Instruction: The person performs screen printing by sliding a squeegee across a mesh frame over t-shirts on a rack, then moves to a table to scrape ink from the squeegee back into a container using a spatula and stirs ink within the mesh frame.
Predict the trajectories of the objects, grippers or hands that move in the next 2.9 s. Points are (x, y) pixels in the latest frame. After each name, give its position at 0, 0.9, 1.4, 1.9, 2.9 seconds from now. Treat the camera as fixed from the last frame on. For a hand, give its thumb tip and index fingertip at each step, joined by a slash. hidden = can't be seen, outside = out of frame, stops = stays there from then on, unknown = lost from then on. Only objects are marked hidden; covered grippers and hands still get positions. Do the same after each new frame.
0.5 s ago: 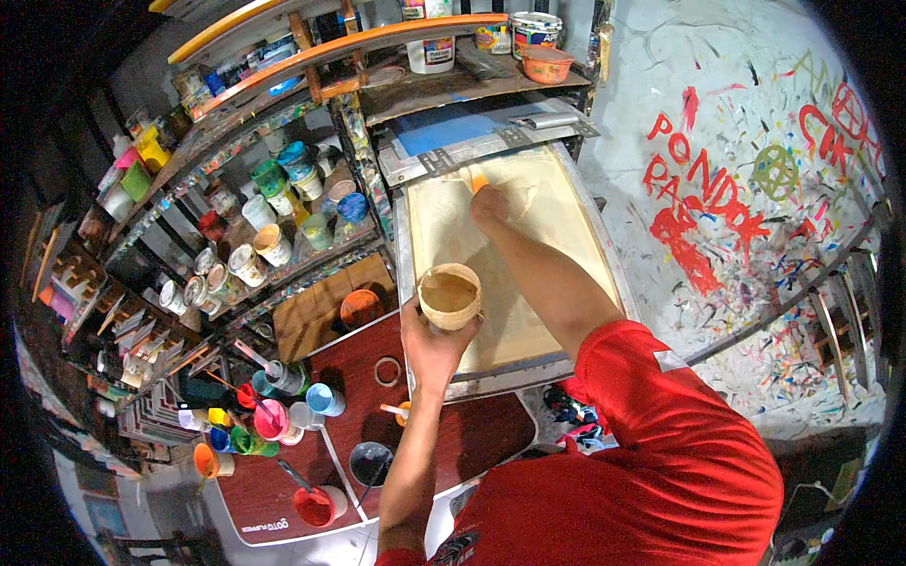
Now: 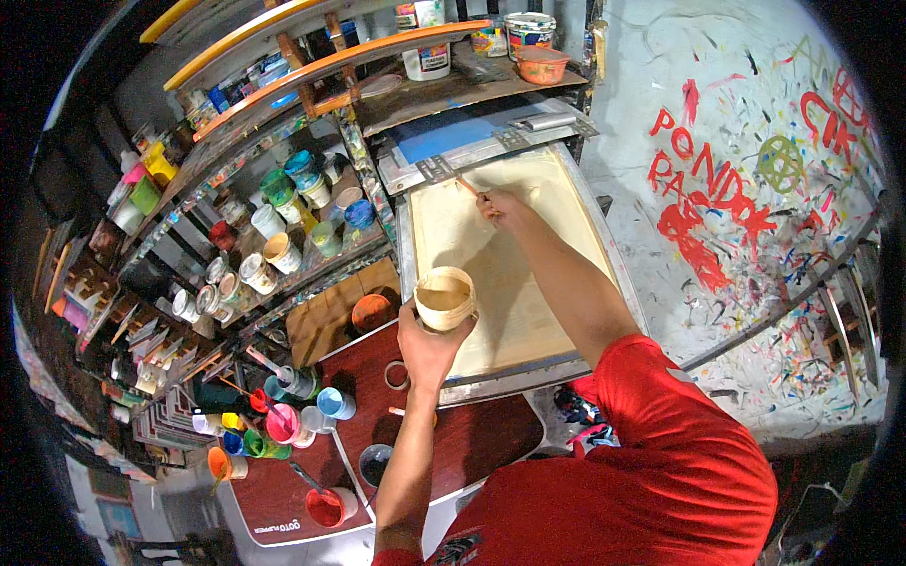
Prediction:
cream ink cup: (444, 297) (465, 257) (460, 262) (451, 277) (407, 342)
orange-handled spatula: (471, 190) (505, 265) (539, 277) (534, 220) (456, 192)
left hand: (473, 316)/(426, 294) (490, 276)/(449, 256) (482, 278)/(436, 259) (476, 293)/(432, 277) (441, 356)/(393, 337)
right hand: (478, 197)/(474, 197) (555, 295)/(537, 265) (597, 295)/(572, 278) (564, 245)/(556, 229) (450, 215)/(453, 217)

